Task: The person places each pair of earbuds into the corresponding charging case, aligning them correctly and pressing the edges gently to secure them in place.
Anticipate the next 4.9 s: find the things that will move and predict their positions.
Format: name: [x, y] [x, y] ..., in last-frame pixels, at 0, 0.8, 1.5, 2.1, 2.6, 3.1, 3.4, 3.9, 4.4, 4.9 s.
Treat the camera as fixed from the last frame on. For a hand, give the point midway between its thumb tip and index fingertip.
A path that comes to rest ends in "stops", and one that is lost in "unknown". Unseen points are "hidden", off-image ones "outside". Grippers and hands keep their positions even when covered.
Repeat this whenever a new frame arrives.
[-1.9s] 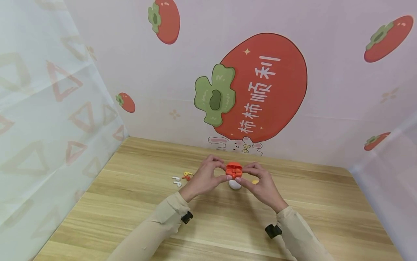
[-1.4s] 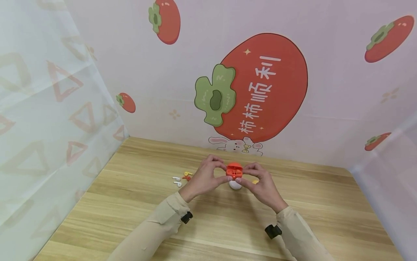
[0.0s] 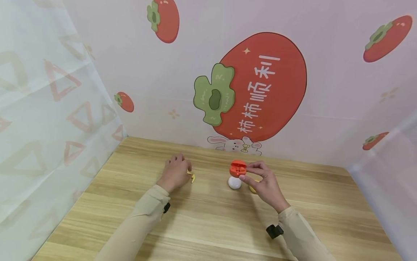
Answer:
red earbud: hidden [190, 176] [190, 175] [198, 168] [206, 162] [212, 160] [219, 157] [228, 162] [232, 165] [234, 166]
left hand: [190, 175] [187, 178] [187, 178] [199, 169] [206, 165] [214, 163] [220, 160] [228, 165] [234, 167] [236, 168]

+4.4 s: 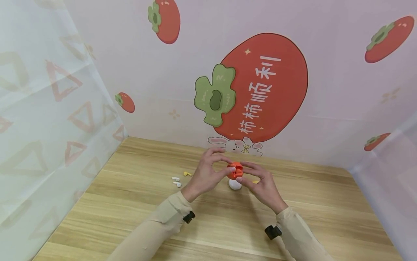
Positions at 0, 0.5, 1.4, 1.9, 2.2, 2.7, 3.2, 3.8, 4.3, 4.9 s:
left hand: [234, 168] [237, 169] [233, 171] [232, 173] [232, 174] [231, 175] [230, 173] [229, 172] [228, 171] [225, 162]

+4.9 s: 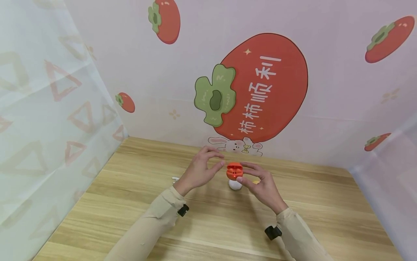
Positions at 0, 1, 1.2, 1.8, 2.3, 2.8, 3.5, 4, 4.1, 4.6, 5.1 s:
red round charging case: [235, 171] [233, 171] [233, 171] [233, 172] [234, 172] [235, 171] [235, 172] [233, 174] [232, 174] [223, 173] [192, 166]
left hand: [225, 162] [226, 163] [228, 166] [230, 168] [231, 169] [233, 169] [236, 175] [235, 176] [234, 176] [225, 175] [193, 168]
right hand: [238, 176] [237, 175] [236, 176] [236, 176] [237, 176] [238, 175] [238, 176] [237, 177] [237, 177] [242, 178] [248, 180]

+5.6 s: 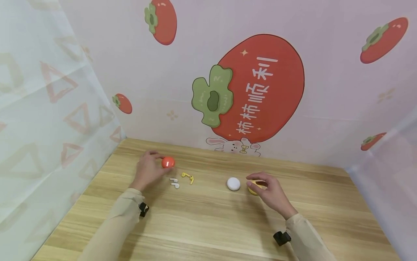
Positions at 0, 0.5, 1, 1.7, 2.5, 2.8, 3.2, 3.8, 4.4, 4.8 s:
left hand: [168, 164] [164, 164] [163, 164] [161, 164] [166, 160] [177, 160] [188, 164] [204, 169] [221, 175] [228, 181]

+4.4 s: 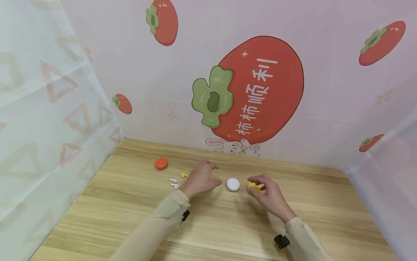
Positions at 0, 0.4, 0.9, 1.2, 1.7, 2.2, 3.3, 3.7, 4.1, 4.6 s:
white round charging case: [233, 184] [233, 184] [233, 184] [233, 184] [234, 184] [234, 182] [230, 170] [231, 172] stops
left hand: [220, 176] [227, 182] [231, 187] [232, 188] [233, 188] [234, 184] [229, 174] stops
right hand: [247, 186] [254, 186] [255, 188] [255, 188] [254, 188] [254, 188] [240, 180] [236, 178] stops

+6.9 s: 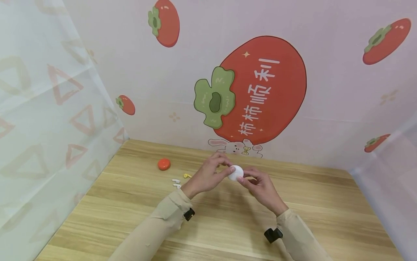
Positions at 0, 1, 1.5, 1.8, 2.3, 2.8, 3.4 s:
left hand: [235, 170] [232, 167] [232, 165] [225, 163] [211, 164] [196, 169] [181, 177]

